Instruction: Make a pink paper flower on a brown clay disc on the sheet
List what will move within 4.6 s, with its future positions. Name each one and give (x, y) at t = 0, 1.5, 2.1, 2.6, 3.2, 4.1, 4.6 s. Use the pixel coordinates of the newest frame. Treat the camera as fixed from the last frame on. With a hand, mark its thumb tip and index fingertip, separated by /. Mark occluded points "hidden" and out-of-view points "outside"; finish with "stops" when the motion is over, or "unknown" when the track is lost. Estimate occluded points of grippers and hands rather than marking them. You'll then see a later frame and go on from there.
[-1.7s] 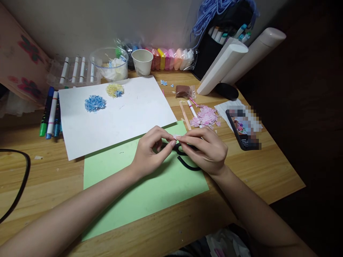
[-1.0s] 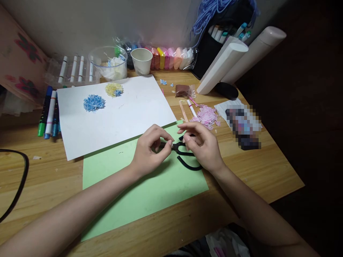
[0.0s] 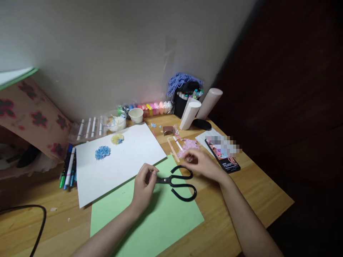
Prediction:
black scissors: (175, 183) (155, 128) (158, 128) stops
white sheet with blue and yellow flowers: (118, 161) (118, 161) (121, 160) (140, 218) (139, 202) stops
left hand: (156, 170)/(157, 175) (126, 195)/(133, 193) (76, 195)/(80, 192) outside (71, 233)/(78, 226) (140, 176)/(144, 165) (141, 173)/(145, 162)
right hand: (185, 163)/(183, 161) (151, 126)/(154, 125) (162, 137)/(161, 141) (177, 188)/(173, 179) (179, 166)/(177, 163) (180, 135)/(178, 130) (178, 126)/(178, 122)

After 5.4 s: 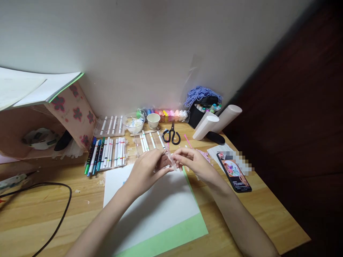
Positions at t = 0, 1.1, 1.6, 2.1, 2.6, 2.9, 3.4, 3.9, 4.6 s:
clear bag of brown clay: (168, 161) (170, 163) (170, 164) (170, 164) (165, 179) (162, 183) (163, 176) (164, 174) (174, 171)
left hand: (173, 168)/(168, 157) (175, 172)/(169, 165) (172, 171)/(165, 169) (173, 171)/(165, 169) (171, 187)/(169, 195) (162, 188)/(163, 195) (164, 185)/(164, 193) (176, 183)/(176, 191) (171, 165)/(169, 166)
right hand: (172, 157)/(175, 163) (175, 167)/(174, 164) (176, 168)/(172, 165) (177, 168)/(173, 166) (170, 184)/(173, 190) (170, 188)/(173, 194) (176, 182)/(169, 182) (176, 178)/(170, 172) (177, 176)/(174, 166)

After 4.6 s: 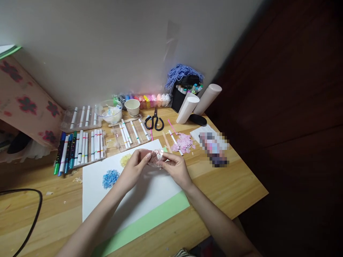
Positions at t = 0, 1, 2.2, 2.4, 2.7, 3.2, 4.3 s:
clear bag of brown clay: (154, 158) (158, 161) (155, 166) (155, 164) (152, 160) (148, 161) (140, 155)
small piece of brown clay: hidden hidden hidden (165, 157) (161, 156) (158, 164) (164, 160)
left hand: (150, 153)/(150, 154) (161, 156)/(158, 166) (160, 161)/(153, 170) (158, 157)/(156, 164) (156, 155)/(158, 155) (161, 164)/(158, 160) (150, 153)/(148, 153)
right hand: (156, 162)/(154, 153) (160, 166)/(162, 154) (160, 166)/(160, 165) (169, 155)/(168, 155) (164, 158)/(164, 158) (158, 168)/(157, 167) (165, 156)/(158, 149)

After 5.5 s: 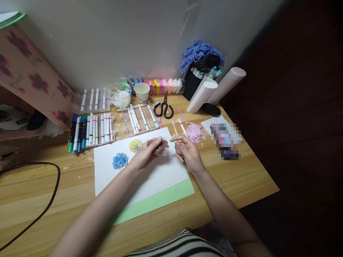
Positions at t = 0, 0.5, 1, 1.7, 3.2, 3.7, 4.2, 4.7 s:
clear bag of brown clay: (159, 146) (161, 146) (160, 146) (153, 153) (135, 160) (136, 159) (131, 157) (140, 150)
left hand: (164, 138)/(165, 147) (165, 139)/(167, 139) (167, 143)/(166, 141) (164, 157)/(166, 155) (142, 129)/(155, 129) unknown
right hand: (176, 142)/(173, 144) (170, 145)/(174, 144) (170, 147)/(172, 148) (165, 151)/(158, 152) (151, 142)/(143, 137) (155, 145)/(147, 143) (147, 151)/(139, 148) (152, 137)/(153, 136)

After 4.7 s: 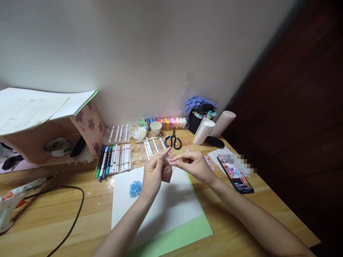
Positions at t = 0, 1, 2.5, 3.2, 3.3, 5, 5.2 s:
clear bag of brown clay: (167, 171) (170, 178) (176, 141) (183, 133) stops
left hand: (165, 154)/(174, 158) (173, 165)/(170, 171) (168, 144)/(169, 142) (168, 173)/(177, 180) (173, 178)/(179, 184) unknown
right hand: (171, 164)/(170, 163) (173, 168)/(178, 175) (181, 136)/(181, 142) (173, 171)/(168, 168) (171, 183)/(163, 175) (161, 228)/(148, 207) (166, 199)/(161, 177)

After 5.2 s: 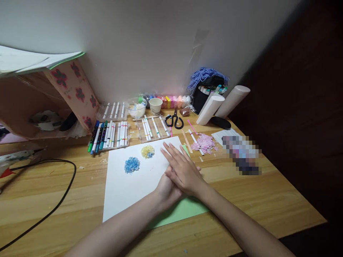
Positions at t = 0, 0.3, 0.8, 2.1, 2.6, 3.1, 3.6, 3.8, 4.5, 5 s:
small piece of brown clay: hidden (170, 168) (171, 157) (163, 156) (164, 160) (162, 158) hidden hidden hidden (165, 160)
left hand: (180, 160)/(194, 159) (163, 160)/(179, 161) (166, 173)/(172, 168) (159, 207)/(166, 184) (149, 212)/(162, 182) (149, 210)/(162, 184) (148, 211)/(161, 184) (148, 211)/(162, 184) (149, 212)/(161, 184) (153, 207)/(160, 185)
right hand: (162, 174)/(158, 152) (168, 177)/(165, 164) (173, 160)/(169, 152) (164, 157)/(164, 149) (165, 163)/(158, 158) (156, 165)/(155, 138) (144, 173)/(143, 144) (150, 159)/(148, 138) (148, 148)/(150, 132) (157, 144)/(157, 131)

